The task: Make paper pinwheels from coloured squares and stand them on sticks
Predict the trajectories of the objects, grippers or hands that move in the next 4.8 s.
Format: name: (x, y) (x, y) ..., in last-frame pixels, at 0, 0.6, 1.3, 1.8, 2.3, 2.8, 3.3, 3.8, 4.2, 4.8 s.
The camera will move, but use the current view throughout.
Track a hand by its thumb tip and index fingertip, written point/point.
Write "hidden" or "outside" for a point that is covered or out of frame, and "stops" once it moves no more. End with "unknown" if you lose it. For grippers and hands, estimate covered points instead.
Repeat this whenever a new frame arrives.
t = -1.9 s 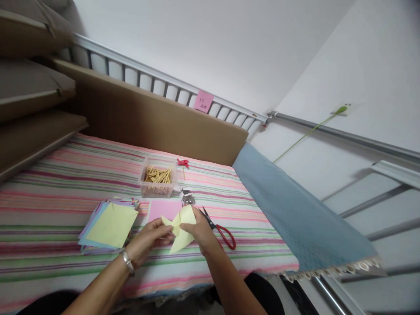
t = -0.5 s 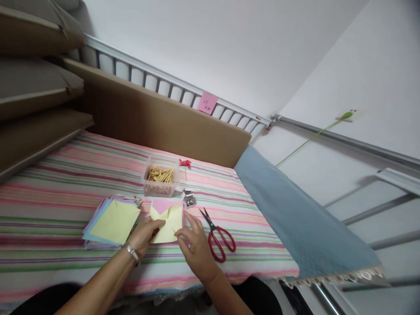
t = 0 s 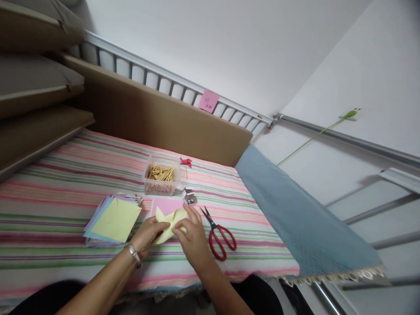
yellow paper pinwheel: (170, 224) (169, 226) (174, 236) (178, 228) (172, 223) (171, 223) (167, 221) (168, 225) stops
left hand: (173, 223)/(174, 222) (175, 224)/(177, 222) (176, 241)/(181, 236) (181, 227)/(181, 223) (175, 221)/(177, 218) (173, 220)/(174, 218) (169, 219)/(168, 220) (172, 224)/(173, 221) (174, 226)/(176, 224) (176, 226)/(176, 223)
right hand: (176, 230)/(174, 230) (177, 227)/(175, 227) (182, 238)/(172, 216) (180, 228)/(181, 210) (174, 221)/(178, 208) (174, 223)/(177, 211) (185, 238)/(179, 223) (177, 232)/(174, 232) (177, 229)/(174, 230) (178, 228)/(175, 228)

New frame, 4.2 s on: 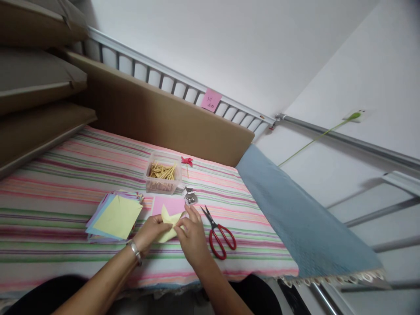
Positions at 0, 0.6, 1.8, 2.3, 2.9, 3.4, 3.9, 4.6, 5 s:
yellow paper pinwheel: (171, 225) (171, 224) (175, 227) (156, 212) (162, 215) (164, 218) (163, 217) (151, 207) (151, 205)
left hand: (175, 224)/(177, 222) (177, 224)/(177, 221) (181, 229)/(182, 227) (160, 211)/(159, 214) (166, 212)/(164, 215) (168, 214)/(166, 218) (166, 215)/(165, 217) (155, 206)/(151, 211) (154, 206)/(152, 210)
right hand: (178, 227)/(175, 228) (179, 226)/(176, 227) (179, 229)/(182, 212) (193, 209)/(191, 208) (187, 196)/(189, 200) (190, 195)/(191, 200) (190, 194)/(190, 197) (178, 221)/(175, 222) (179, 222)/(175, 220)

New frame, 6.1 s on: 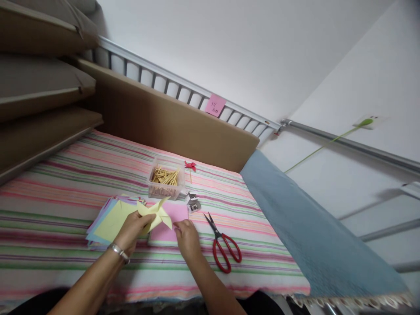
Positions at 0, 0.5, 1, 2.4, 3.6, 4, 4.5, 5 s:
yellow paper pinwheel: (156, 214) (156, 214) (157, 215) (158, 216) (161, 217) (162, 219) stops
small metal thumbtack: (175, 227) (175, 225) (176, 224) (176, 222) (176, 220) (166, 222) stops
left hand: (158, 215)/(155, 219) (158, 215)/(156, 220) (160, 216)/(158, 220) (161, 215)/(159, 218) (163, 217)/(163, 217) (167, 219)/(167, 217) stops
right hand: (179, 228)/(174, 224) (179, 228)/(174, 226) (180, 225)/(176, 224) (178, 225)/(176, 225) (179, 220)/(177, 220) (169, 224)/(166, 224) stops

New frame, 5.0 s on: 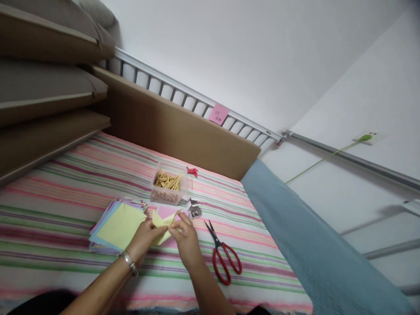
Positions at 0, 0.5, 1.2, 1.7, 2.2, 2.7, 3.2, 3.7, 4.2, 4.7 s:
right hand: (172, 230)/(169, 229) (172, 229)/(170, 229) (173, 227)/(171, 229) (174, 226)/(172, 228) (174, 225)/(173, 228) (174, 226)/(174, 228) (174, 229)/(174, 226) (184, 189)/(181, 189) (160, 173)/(160, 172) (164, 166)/(163, 167)

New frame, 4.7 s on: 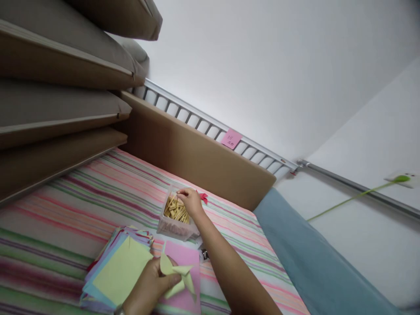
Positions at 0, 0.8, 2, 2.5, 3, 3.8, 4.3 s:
yellow paper pinwheel: (178, 276) outside (188, 306) (187, 306) (187, 305) (186, 304) (187, 301)
wooden stick: (175, 192) (220, 288) (186, 287) (185, 286) stops
left hand: (185, 274)/(178, 276) outside (184, 296)/(185, 301) (181, 294)/(182, 299) (181, 294)/(182, 298) (180, 295)/(181, 300) (178, 291)/(180, 296)
right hand: (178, 193)/(178, 195) (219, 275)/(212, 269) (189, 290)/(187, 290) (187, 289)/(185, 289) (188, 289)/(184, 291) (185, 290)/(182, 290) (185, 288)/(182, 286)

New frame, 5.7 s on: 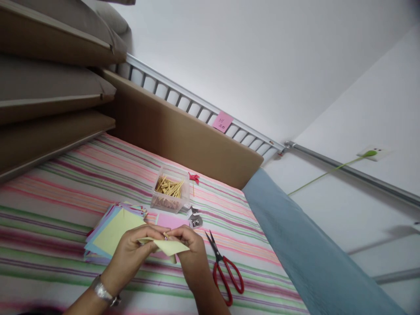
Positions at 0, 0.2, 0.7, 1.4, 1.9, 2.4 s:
yellow paper pinwheel: (167, 247) (167, 247) (167, 247) (167, 246) (180, 278) (179, 267)
wooden stick: (167, 235) (166, 236) (166, 236) (166, 237) (202, 277) (210, 295)
left hand: (161, 241)/(165, 243) (160, 240)/(164, 243) (160, 241)/(162, 244) (162, 240)/(162, 244) (177, 272)/(173, 276) (188, 269)/(176, 244)
right hand: (168, 238)/(165, 237) (169, 242)/(164, 238) (171, 246)/(164, 240) (171, 246)/(165, 241) (190, 281)/(186, 274) outside/(217, 302)

